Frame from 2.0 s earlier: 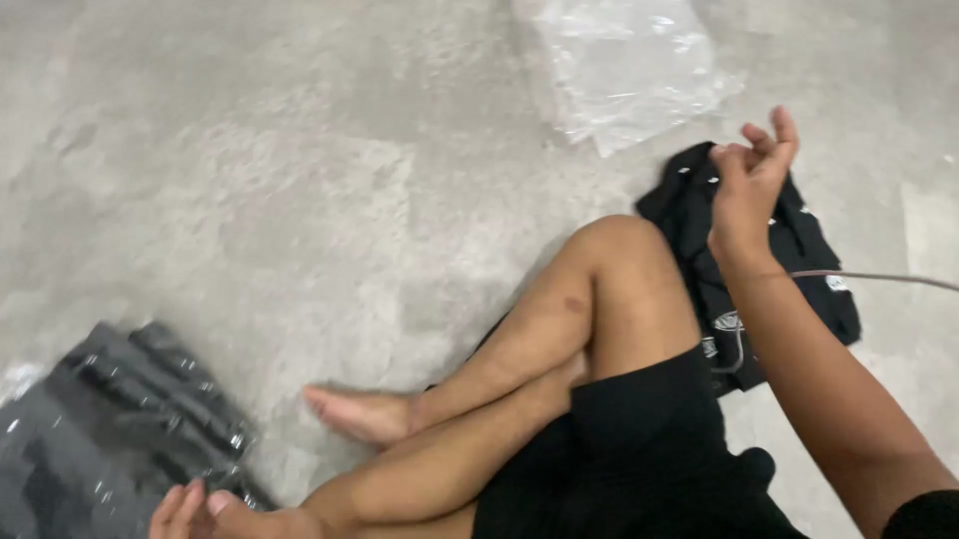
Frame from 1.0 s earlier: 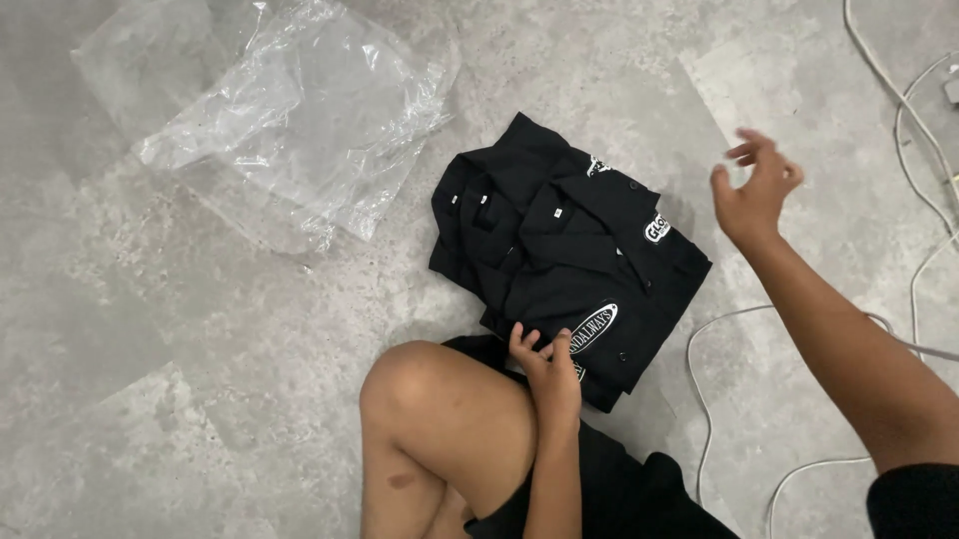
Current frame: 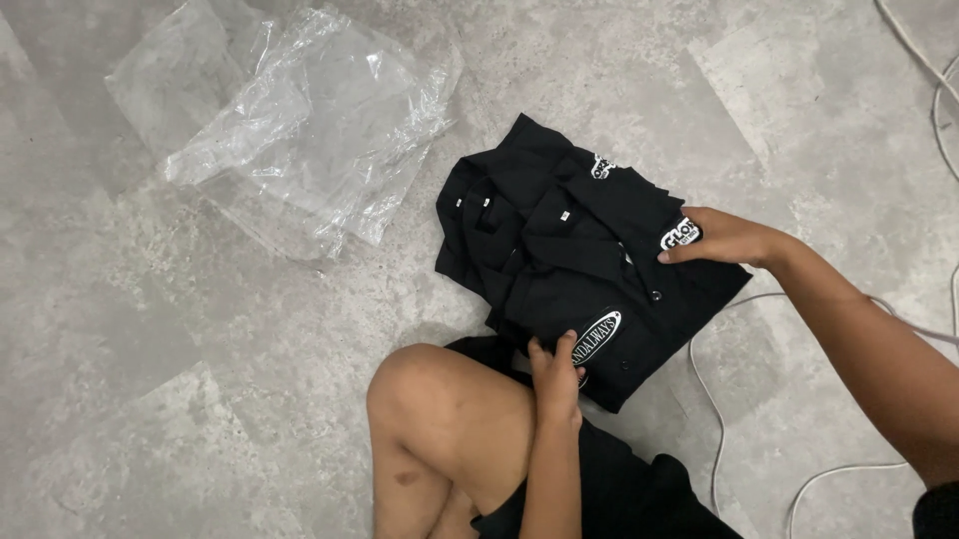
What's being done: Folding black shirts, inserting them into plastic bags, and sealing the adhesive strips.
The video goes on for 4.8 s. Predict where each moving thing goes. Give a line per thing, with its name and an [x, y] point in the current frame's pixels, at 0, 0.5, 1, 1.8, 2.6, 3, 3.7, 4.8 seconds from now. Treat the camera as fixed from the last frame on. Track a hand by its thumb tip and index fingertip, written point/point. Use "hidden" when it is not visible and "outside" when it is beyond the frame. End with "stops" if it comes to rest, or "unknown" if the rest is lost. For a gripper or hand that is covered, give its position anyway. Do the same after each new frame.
folded black collared shirt with white logos: [622, 281] [629, 289] [497, 251] [156, 527] [195, 498] [200, 493] [145, 529] [145, 529]
clear plastic bag: [321, 132] [321, 132] [321, 132] [321, 132] [321, 132] [321, 132] [321, 132] [245, 138]
left hand: [575, 331]/[540, 334] [588, 334]/[561, 321] [495, 373]/[457, 324] outside outside outside [211, 413]/[199, 394] [202, 262]/[209, 263]
right hand: [660, 262]/[667, 248] [673, 252]/[663, 239] [571, 220]/[548, 161] [171, 484]/[163, 456] [207, 422]/[203, 370] [201, 283]/[193, 233] [117, 302]/[105, 255] [296, 194]/[299, 199]

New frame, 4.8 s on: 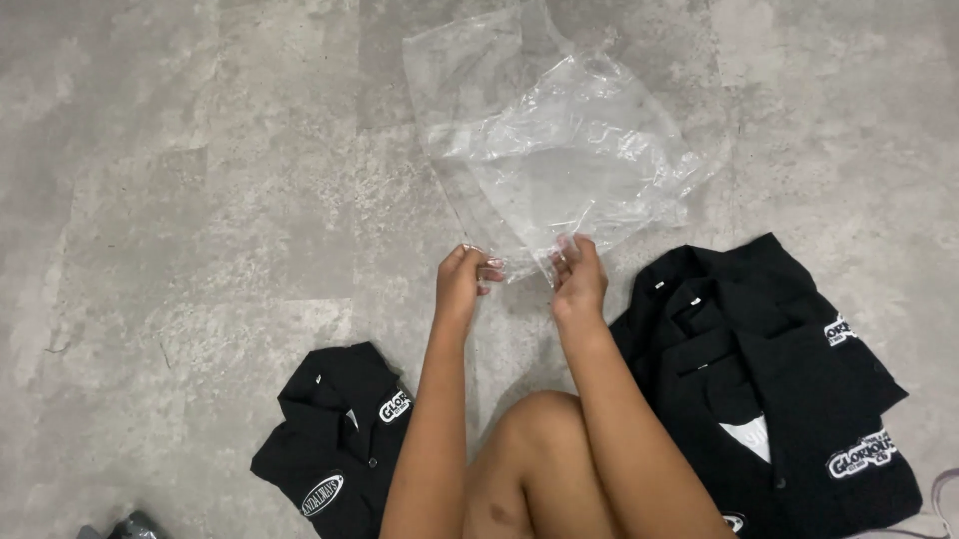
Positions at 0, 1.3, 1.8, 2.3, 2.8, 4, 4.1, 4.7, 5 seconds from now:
clear plastic bag: [569, 172] [365, 406] [371, 372] [368, 374] [393, 386] [422, 450] [422, 451] [424, 463] [418, 457]
left hand: [484, 257]/[487, 260] [249, 498]/[272, 467] [292, 463]/[295, 455] [282, 486]/[293, 481] [310, 528]/[316, 519] [277, 483]/[270, 467] [278, 485]/[271, 467] [273, 489]/[268, 469] [257, 486]/[259, 477]
right hand: [581, 233]/[574, 235] [372, 355]/[371, 355] [388, 335]/[392, 328] [402, 294]/[416, 295] [385, 319]/[379, 316] [356, 349]/[349, 333] [354, 356]/[347, 336] [367, 359]/[362, 350] [380, 330]/[370, 322]

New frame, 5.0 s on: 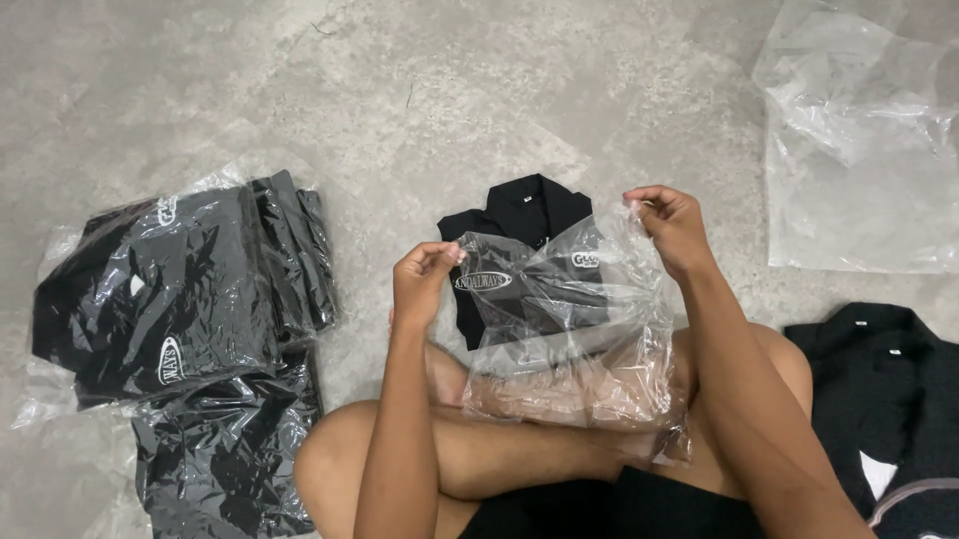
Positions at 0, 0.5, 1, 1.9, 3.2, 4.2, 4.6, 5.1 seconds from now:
clear plastic bag: [566, 329] [564, 321] [556, 319] [554, 317] [554, 315] [566, 312] [541, 270] [498, 243]
left hand: [459, 248]/[457, 244] [440, 242]/[441, 243] [429, 237]/[424, 227] [424, 236]/[423, 229] [431, 238]/[431, 238] [442, 233]/[444, 226] [423, 233]/[424, 232] [362, 241]/[365, 246]
right hand: [632, 210]/[630, 197] [679, 184]/[676, 184] [629, 212]/[627, 202] [643, 206]/[655, 206] [655, 197]/[658, 192] [683, 177]/[678, 176] [674, 172]/[654, 172] [617, 244]/[618, 231]

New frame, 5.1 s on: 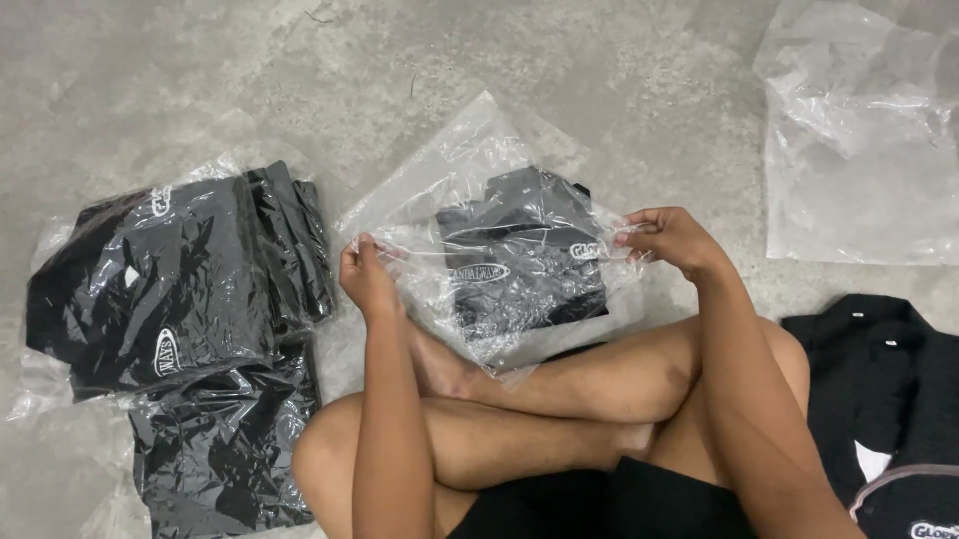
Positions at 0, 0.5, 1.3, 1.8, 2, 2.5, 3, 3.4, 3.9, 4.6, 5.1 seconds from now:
folded black collared shirt with white logos: [521, 256] [521, 256] [521, 256] [521, 256] [521, 256] [521, 256] [521, 256] [521, 256] [521, 256] [522, 258] [589, 207]
clear plastic bag: [502, 240] [514, 240] [551, 241] [557, 250] [554, 247] [555, 262] [550, 259] [560, 220] [503, 228] [463, 255] [442, 211]
left hand: [365, 236]/[368, 241] [358, 229]/[373, 228] [438, 242]/[437, 230] [450, 231]/[449, 222] [434, 226]/[434, 224] [423, 236]/[439, 231] [422, 230]/[430, 235] [454, 253]/[456, 248] [378, 242]/[372, 238] [460, 258]/[430, 227] [478, 272]/[448, 248]
right hand: [623, 241]/[624, 228] [652, 214]/[650, 205] [710, 237]/[701, 237] [704, 246]/[694, 247] [712, 229]/[704, 229] [698, 240]/[690, 241] [699, 232]/[690, 230] [716, 192]/[708, 185] [676, 183]/[669, 181] [576, 255]/[581, 256] [629, 228]/[644, 236]

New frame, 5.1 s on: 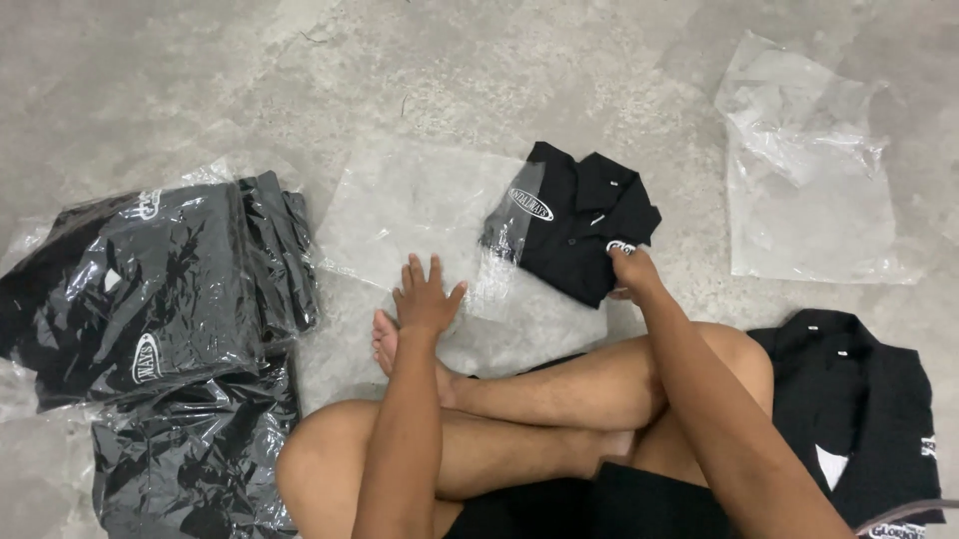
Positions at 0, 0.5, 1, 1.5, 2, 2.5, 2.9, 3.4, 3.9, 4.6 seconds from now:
folded black collared shirt with white logos: [574, 225] [564, 245] [605, 259] [618, 244] [619, 225] [605, 253] [600, 271] [568, 280] [630, 263] [653, 275]
clear plastic bag: [432, 222] [420, 215] [415, 208] [436, 192] [436, 192] [436, 192] [436, 192] [436, 192] [442, 201] [449, 211]
left hand: [464, 283]/[434, 259] [466, 299]/[443, 267] [480, 295]/[462, 265] [561, 282]/[533, 274] [555, 272]/[544, 253] [541, 282]/[554, 257] [569, 274]/[559, 289] [529, 272]/[525, 282] [526, 292]/[498, 256] [501, 272]/[501, 271]
right hand: [608, 248]/[621, 256] [560, 290]/[555, 255] [588, 279]/[605, 266] [623, 215]/[635, 197] [611, 222]/[622, 207] [611, 237]/[621, 211] [605, 248]/[614, 237] [540, 347]/[554, 257] [597, 263]/[623, 219] [596, 286]/[608, 232]

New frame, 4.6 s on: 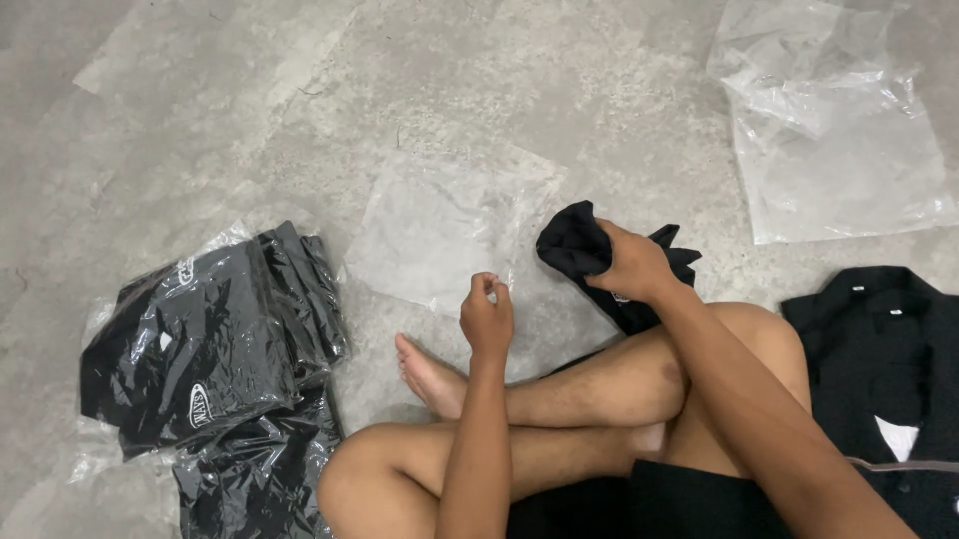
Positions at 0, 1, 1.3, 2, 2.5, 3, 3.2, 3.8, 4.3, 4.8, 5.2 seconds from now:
folded black collared shirt with white logos: [611, 269] [580, 272] [568, 261] [559, 261] [493, 270] [501, 276] [505, 286] [484, 251] [473, 254] [486, 223] [476, 228]
clear plastic bag: [435, 237] [467, 224] [478, 211] [491, 230] [448, 213] [463, 217] [470, 225] [434, 190] [435, 206] [444, 195] [441, 187]
left hand: [496, 284]/[496, 282] [545, 289]/[545, 286] [563, 297]/[561, 293] [476, 315]/[463, 324] [473, 315]/[464, 326] [455, 324]/[450, 333] [450, 314]/[438, 322] [540, 290]/[494, 243] [423, 283]/[403, 293] [453, 263]/[437, 286] [510, 239]/[507, 220]
right hand: [590, 281]/[593, 224] [544, 291]/[548, 246] [553, 263]/[558, 197] [525, 279]/[527, 236] [565, 243]/[573, 222] [568, 247]/[577, 246] [565, 257]/[582, 259] [560, 232]/[535, 250] [502, 279]/[505, 277] [509, 245]/[518, 236] [501, 253]/[504, 248]

